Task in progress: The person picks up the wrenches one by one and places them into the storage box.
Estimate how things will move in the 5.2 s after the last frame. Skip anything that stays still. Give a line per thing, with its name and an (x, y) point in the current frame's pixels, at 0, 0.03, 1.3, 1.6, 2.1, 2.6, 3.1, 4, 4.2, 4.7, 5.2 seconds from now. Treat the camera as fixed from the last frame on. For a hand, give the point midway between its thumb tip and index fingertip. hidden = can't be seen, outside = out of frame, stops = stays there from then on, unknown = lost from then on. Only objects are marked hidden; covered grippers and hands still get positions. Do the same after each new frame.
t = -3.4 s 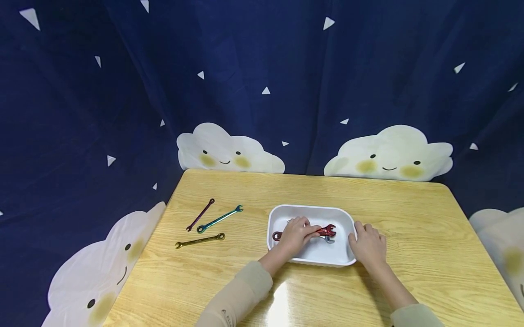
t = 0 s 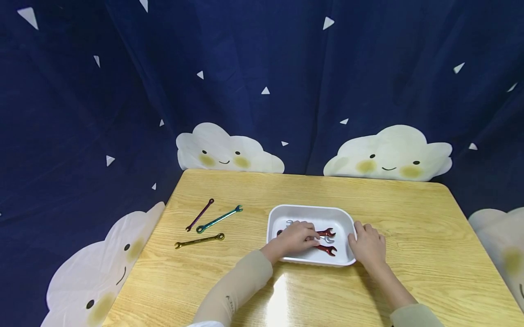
left hand: (321, 242) (321, 241) (296, 228) (287, 226) (275, 224) (262, 222) (250, 222) (231, 229) (228, 230) (223, 234) (220, 237)

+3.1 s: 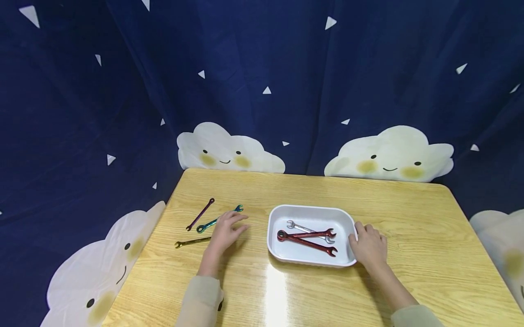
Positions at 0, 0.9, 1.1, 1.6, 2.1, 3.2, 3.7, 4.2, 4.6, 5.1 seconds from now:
left hand: (250, 222) (231, 228) (229, 230) (224, 233) (220, 237) stops

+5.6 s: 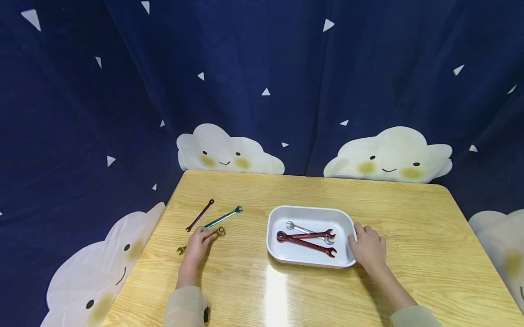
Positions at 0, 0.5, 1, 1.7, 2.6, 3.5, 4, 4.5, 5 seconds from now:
gold wrench: (201, 241) (205, 237) (213, 233) (227, 228) (247, 223) (268, 222) (279, 223) (289, 226) (297, 230)
left hand: (218, 233) (223, 229) (231, 225) (244, 220) (265, 217) (287, 218) (299, 219) (310, 223) (318, 229)

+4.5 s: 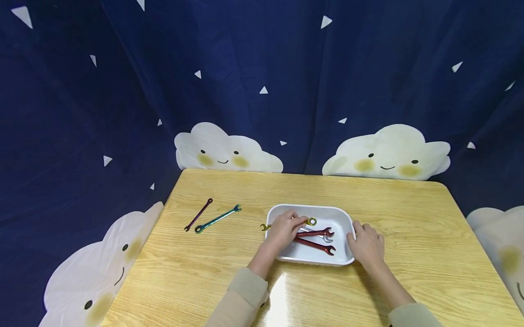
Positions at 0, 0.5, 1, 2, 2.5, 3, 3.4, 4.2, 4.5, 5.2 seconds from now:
gold wrench: (288, 224) (296, 228) (298, 234) (299, 239) (300, 240) (300, 242) (301, 245) (302, 248) stops
left hand: (309, 222) (317, 227) (319, 234) (316, 239) (316, 239) (318, 238) (320, 242) (319, 245) (319, 245) (320, 237)

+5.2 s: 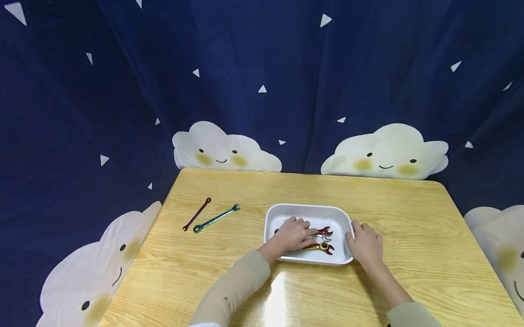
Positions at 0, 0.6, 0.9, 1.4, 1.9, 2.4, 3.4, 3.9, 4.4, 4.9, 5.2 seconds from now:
left hand: (319, 237) (308, 220) (299, 213) (282, 203) (268, 201) (253, 202) (235, 210) stops

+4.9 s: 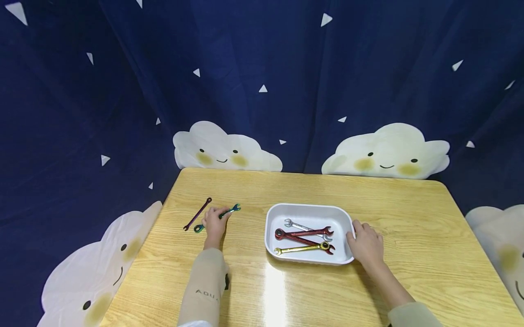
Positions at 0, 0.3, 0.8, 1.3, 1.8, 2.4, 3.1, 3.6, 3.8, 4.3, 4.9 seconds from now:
teal wrench: (218, 218) (218, 219) (218, 218) (218, 219) (219, 219) (219, 220) (224, 219) (233, 213) (236, 212) (244, 209) (261, 210)
left hand: (233, 211) (233, 210) (234, 211) (234, 211) (234, 212) (234, 212) (240, 211) (249, 207) (252, 207) (261, 205) (278, 207)

